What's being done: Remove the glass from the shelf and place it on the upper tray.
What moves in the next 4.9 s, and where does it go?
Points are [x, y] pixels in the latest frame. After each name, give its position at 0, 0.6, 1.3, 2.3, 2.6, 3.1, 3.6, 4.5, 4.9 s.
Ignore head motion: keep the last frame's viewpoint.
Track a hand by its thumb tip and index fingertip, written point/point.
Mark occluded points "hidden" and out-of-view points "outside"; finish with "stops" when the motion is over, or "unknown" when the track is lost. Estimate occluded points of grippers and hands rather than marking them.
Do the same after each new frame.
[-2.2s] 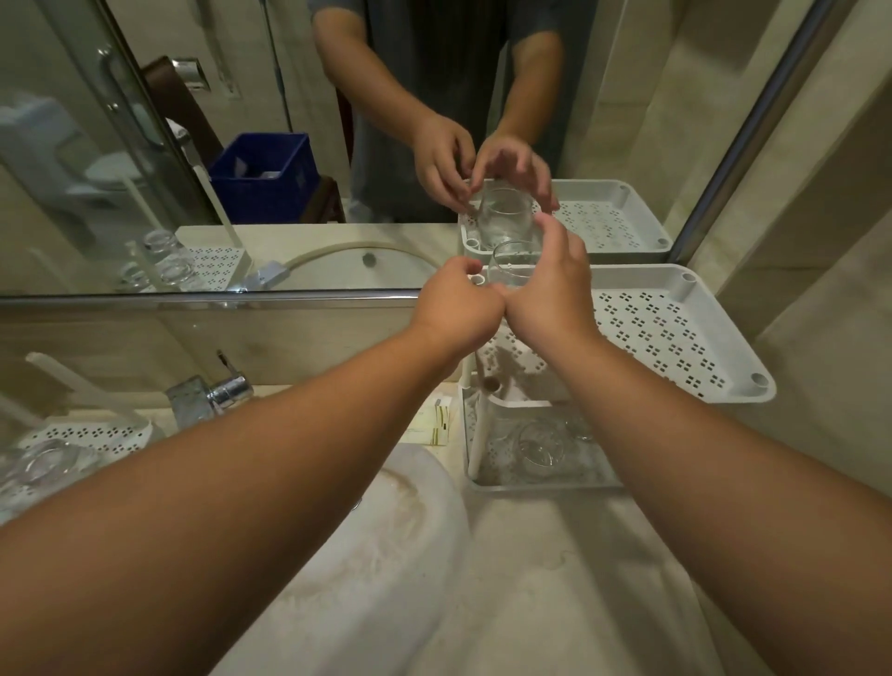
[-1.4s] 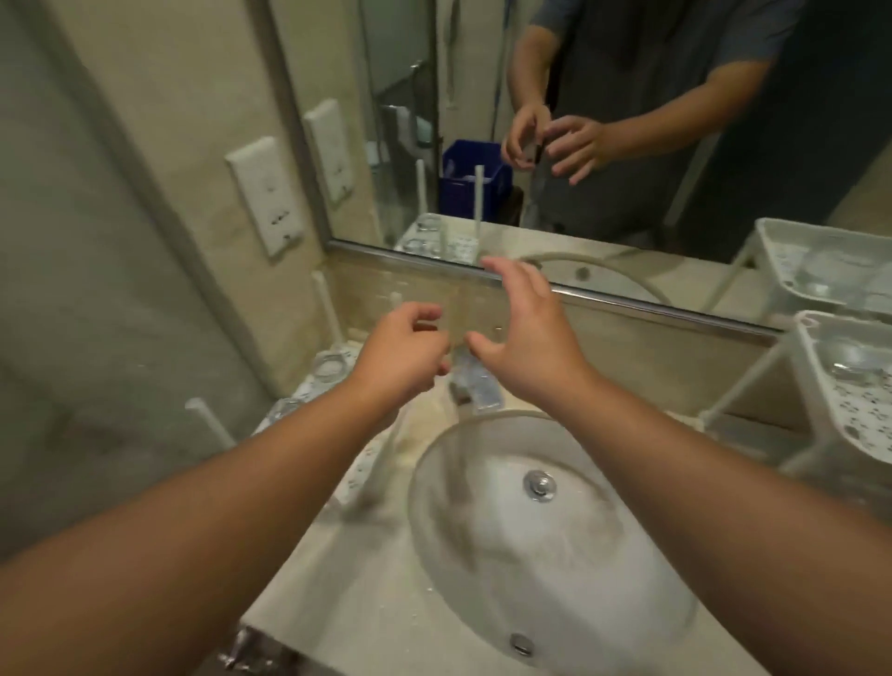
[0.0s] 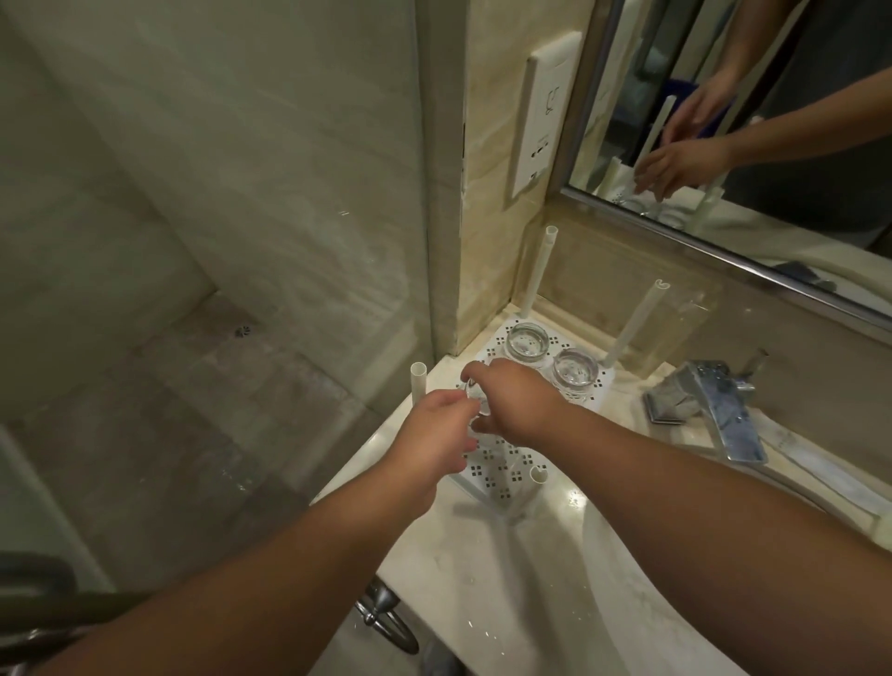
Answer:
clear drinking glass: [478, 397] [591, 354] outside outside outside outside outside stops
left hand: [474, 398]/[479, 395] [589, 355]/[598, 349] outside unknown
right hand: [472, 425]/[466, 376] [604, 394]/[634, 331] outside outside outside outside outside [598, 363]/[619, 312] [541, 388]/[562, 345]

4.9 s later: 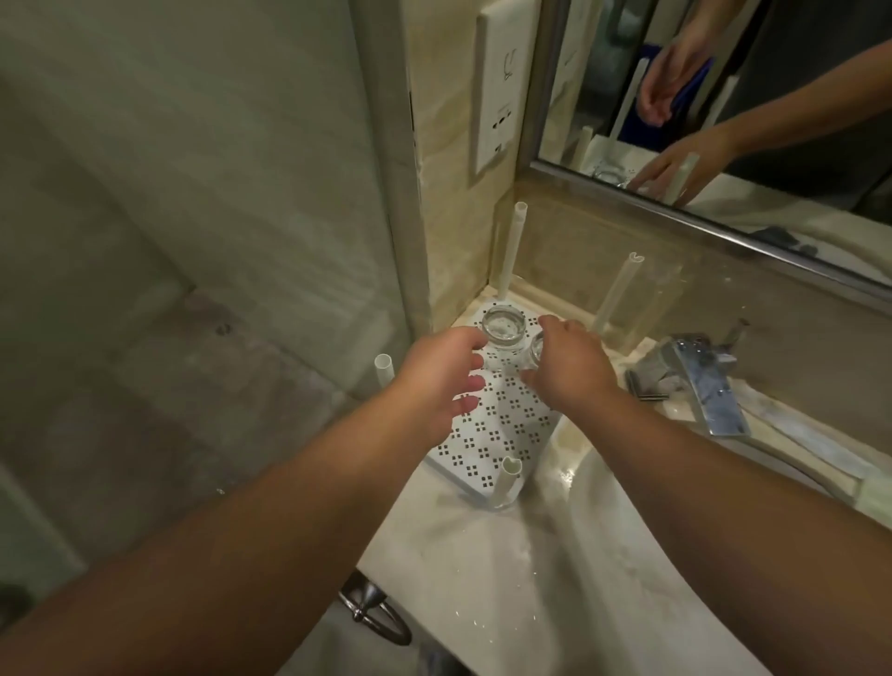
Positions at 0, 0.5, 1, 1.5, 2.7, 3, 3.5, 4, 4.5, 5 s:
clear drinking glass: [541, 353] [561, 352] [876, 314] outside outside outside outside outside outside outside
left hand: [484, 342]/[488, 346] [527, 342]/[531, 347] outside/[890, 372] unknown
right hand: [521, 371]/[541, 325] [561, 364]/[574, 322] outside unknown

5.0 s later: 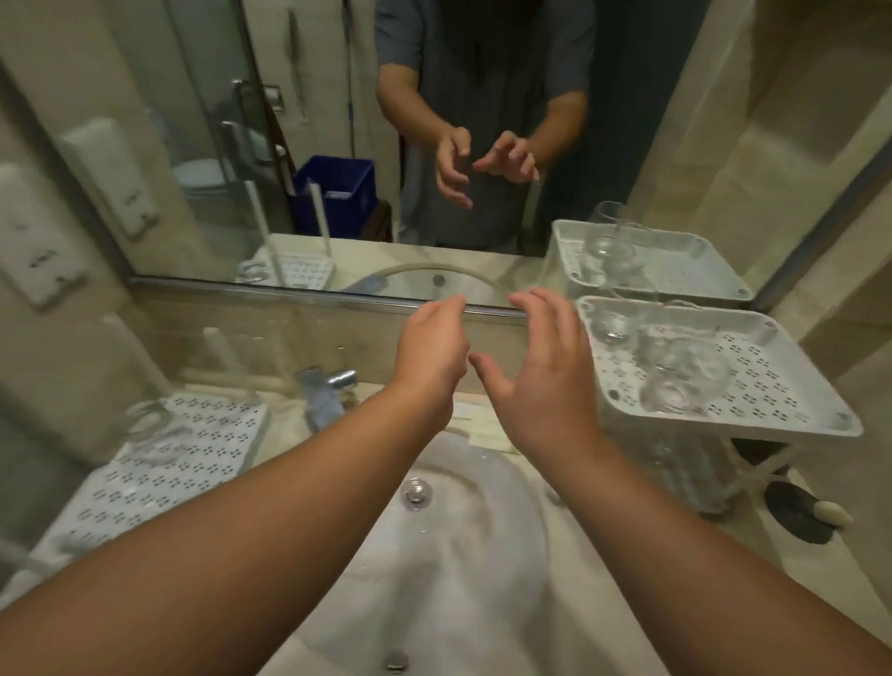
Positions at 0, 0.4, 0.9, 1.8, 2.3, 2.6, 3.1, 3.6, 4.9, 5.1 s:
clear drinking glass: [156, 429] [156, 429] [156, 429] [160, 426] [238, 369] [396, 363] [599, 400] [630, 449] [748, 363] [734, 370]
left hand: [457, 303]/[463, 302] [160, 343]/[181, 345] [62, 420]/[77, 420] [94, 425]/[112, 426] [187, 363]/[254, 377] [352, 338]/[427, 370] [590, 364]/[636, 394] [664, 461]/[646, 427] [803, 371]/[800, 380] [796, 390]/[807, 409]
right hand: [476, 353]/[513, 302] [214, 406]/[212, 353] [132, 443]/[110, 392] [143, 434]/[132, 412] [200, 383]/[193, 342] [382, 396]/[377, 345] [611, 444]/[625, 391] [633, 477]/[685, 397] [747, 388]/[800, 322] [734, 394]/[782, 330]

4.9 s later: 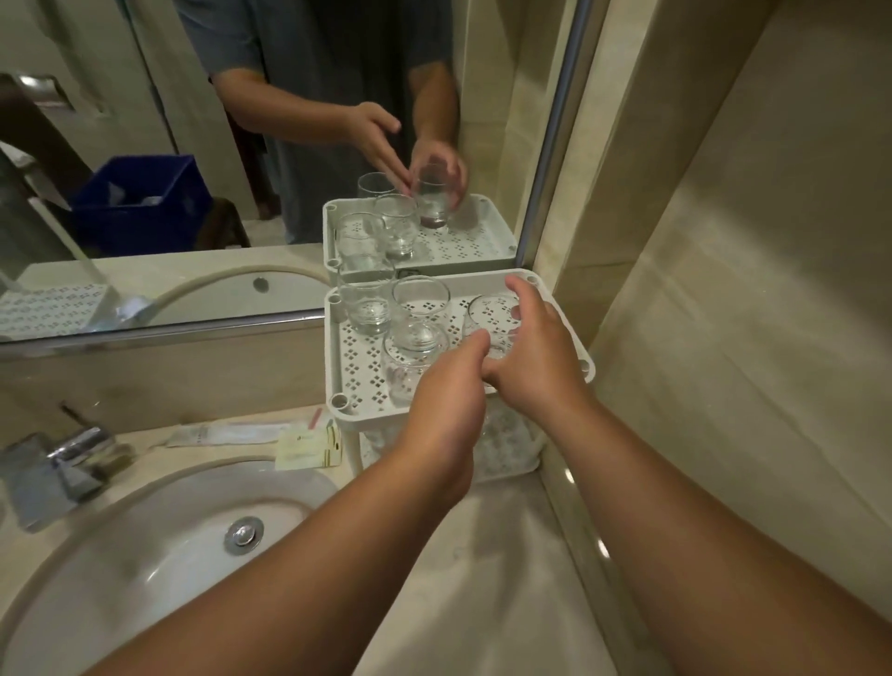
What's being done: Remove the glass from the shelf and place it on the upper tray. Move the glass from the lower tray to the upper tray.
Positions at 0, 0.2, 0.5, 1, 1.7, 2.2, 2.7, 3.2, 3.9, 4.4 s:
small clear glass: hidden hidden hidden hidden [469, 424] [469, 424] [469, 424] [468, 415] [474, 408] [473, 398]
left hand: [481, 337]/[497, 342] [472, 360]/[483, 378] [474, 395]/[487, 399] [427, 485]/[435, 486] [422, 471]/[396, 453] [423, 454]/[395, 438] [446, 474]/[437, 438] [449, 454]/[433, 411] stops
right hand: [469, 357]/[507, 277] [463, 366]/[497, 288] [452, 371]/[486, 295] [472, 462]/[502, 416] [424, 478]/[452, 426] [427, 464]/[443, 411] [454, 432]/[478, 398] [454, 415]/[490, 379] [458, 411]/[496, 372] [459, 393]/[502, 364]

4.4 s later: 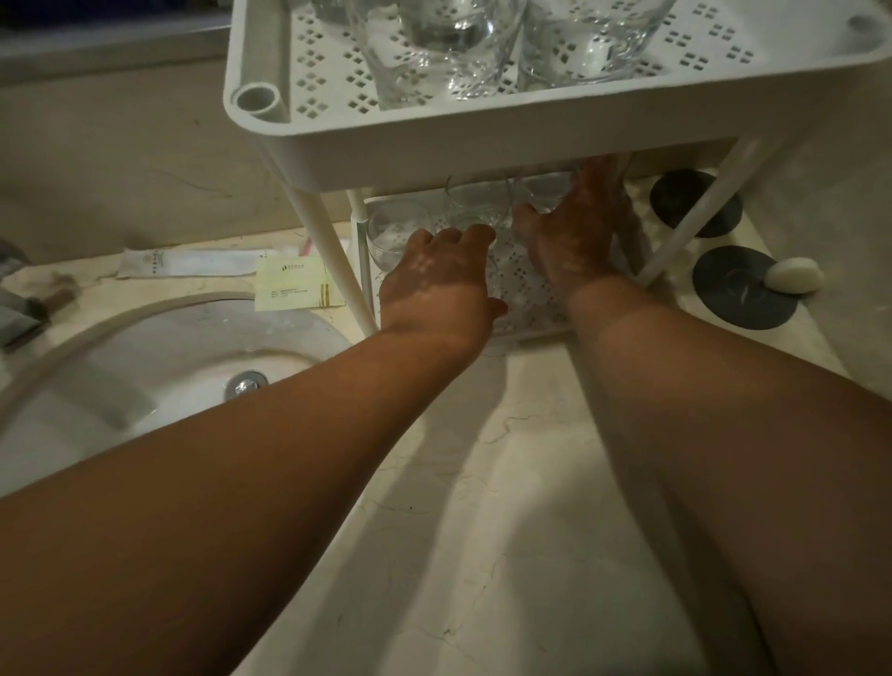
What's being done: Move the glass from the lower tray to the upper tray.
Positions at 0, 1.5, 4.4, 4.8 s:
small clear glass: hidden [516, 254] [564, 261] [564, 261]
left hand: [505, 293]/[487, 223] [470, 234]/[505, 255] [403, 208]/[389, 211] [430, 245]/[412, 251]
right hand: [522, 196]/[598, 145] [486, 284]/[530, 218] unknown

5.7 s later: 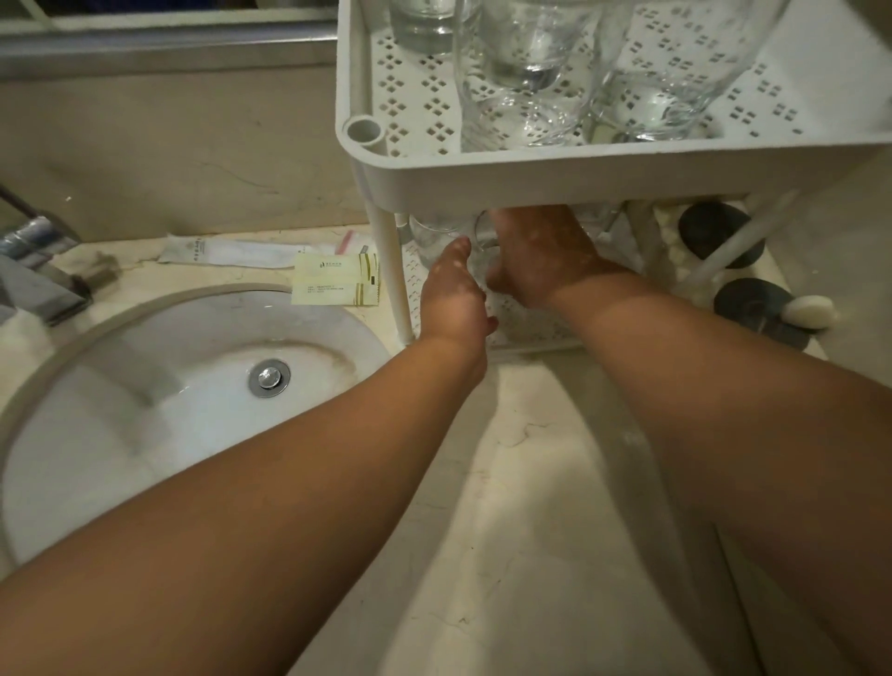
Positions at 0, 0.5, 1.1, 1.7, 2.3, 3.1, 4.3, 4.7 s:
clear drinking glass: [530, 84] [530, 84] [530, 84] [530, 84] [536, 63] [533, 102] [494, 89] [498, 109]
clear drinking glass: [675, 70] [675, 70] [675, 70] [675, 70] [666, 57] [734, 44] hidden outside
small clear glass: [491, 244] [461, 283] [444, 291] stops
left hand: [460, 250]/[471, 244] [473, 294]/[491, 295] [448, 306]/[472, 317] [510, 285]/[533, 312] outside [618, 2]/outside [578, 13]/outside [572, 31]/outside
right hand: [491, 269]/[489, 218] [455, 313]/[458, 232] [443, 318]/[447, 242] [510, 259]/[534, 167] [659, 11]/outside [701, 10]/outside outside outside

